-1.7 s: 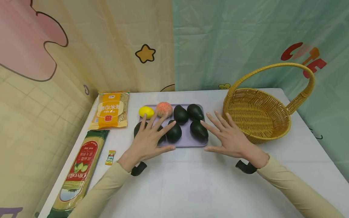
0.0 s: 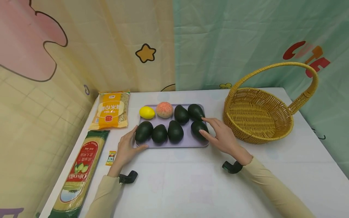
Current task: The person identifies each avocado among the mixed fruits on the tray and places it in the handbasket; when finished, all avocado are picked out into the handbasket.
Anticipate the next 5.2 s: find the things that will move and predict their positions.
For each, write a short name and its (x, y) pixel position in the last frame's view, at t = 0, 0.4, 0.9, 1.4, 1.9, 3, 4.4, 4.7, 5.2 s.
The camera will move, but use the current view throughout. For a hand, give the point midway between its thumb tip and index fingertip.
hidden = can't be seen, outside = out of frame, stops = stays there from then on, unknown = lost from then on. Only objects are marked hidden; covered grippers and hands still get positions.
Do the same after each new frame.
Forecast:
dark green avocado: (200, 131) (199, 131) (200, 130) (199, 129) (199, 129) (200, 125) (244, 110) (253, 106) (254, 100)
right hand: (201, 126) (200, 125) (197, 125) (196, 127) (197, 128) (198, 124) (247, 107) (256, 104) (255, 96)

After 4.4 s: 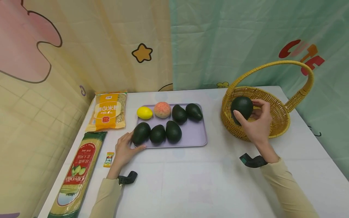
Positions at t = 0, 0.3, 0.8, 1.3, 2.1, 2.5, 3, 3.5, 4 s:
dark green avocado: (242, 109) (250, 105) (251, 99) (245, 99) (239, 103) stops
right hand: (245, 106) (254, 102) (252, 94) (244, 95) (239, 98) (239, 98) (242, 97) (245, 95) (253, 90)

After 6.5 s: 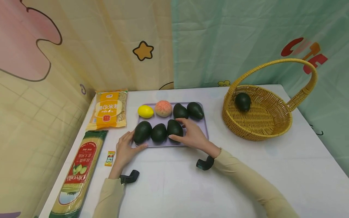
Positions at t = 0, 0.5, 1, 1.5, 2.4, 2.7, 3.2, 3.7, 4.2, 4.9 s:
dark green avocado: (174, 131) (175, 130) (175, 129) (179, 130) (187, 127) (190, 124) (200, 119) (220, 112) (246, 107) (262, 99)
right hand: (172, 129) (170, 129) (170, 129) (174, 129) (183, 125) (187, 122) (198, 116) (220, 109) (248, 104) (263, 96)

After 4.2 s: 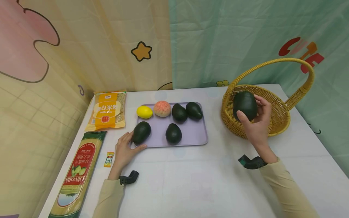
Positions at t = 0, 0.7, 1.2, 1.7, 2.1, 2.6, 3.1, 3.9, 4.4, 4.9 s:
dark green avocado: (245, 107) (260, 98) (260, 99) (258, 100) (257, 102) stops
right hand: (246, 103) (261, 95) (260, 95) (258, 95) (256, 97) (257, 98) (258, 98) (259, 93) (261, 89) (253, 98)

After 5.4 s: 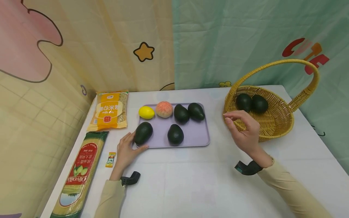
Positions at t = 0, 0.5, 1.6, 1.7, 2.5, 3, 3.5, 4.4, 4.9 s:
dark green avocado: (176, 135) (176, 135) (175, 134) (175, 134) (174, 134) (175, 134) (176, 133) (182, 125) (195, 118)
right hand: (226, 117) (194, 126) (170, 133) (170, 134) (169, 134) (169, 134) (170, 133) (177, 124) (193, 117)

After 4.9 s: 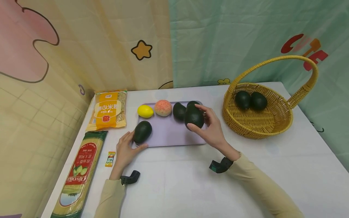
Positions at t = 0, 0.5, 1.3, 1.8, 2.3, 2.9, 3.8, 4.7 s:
dark green avocado: (194, 117) (216, 113) (247, 108) (255, 106) (255, 110) (253, 116) stops
right hand: (192, 116) (216, 111) (250, 107) (256, 103) (254, 106) (250, 113) (250, 114) (252, 111)

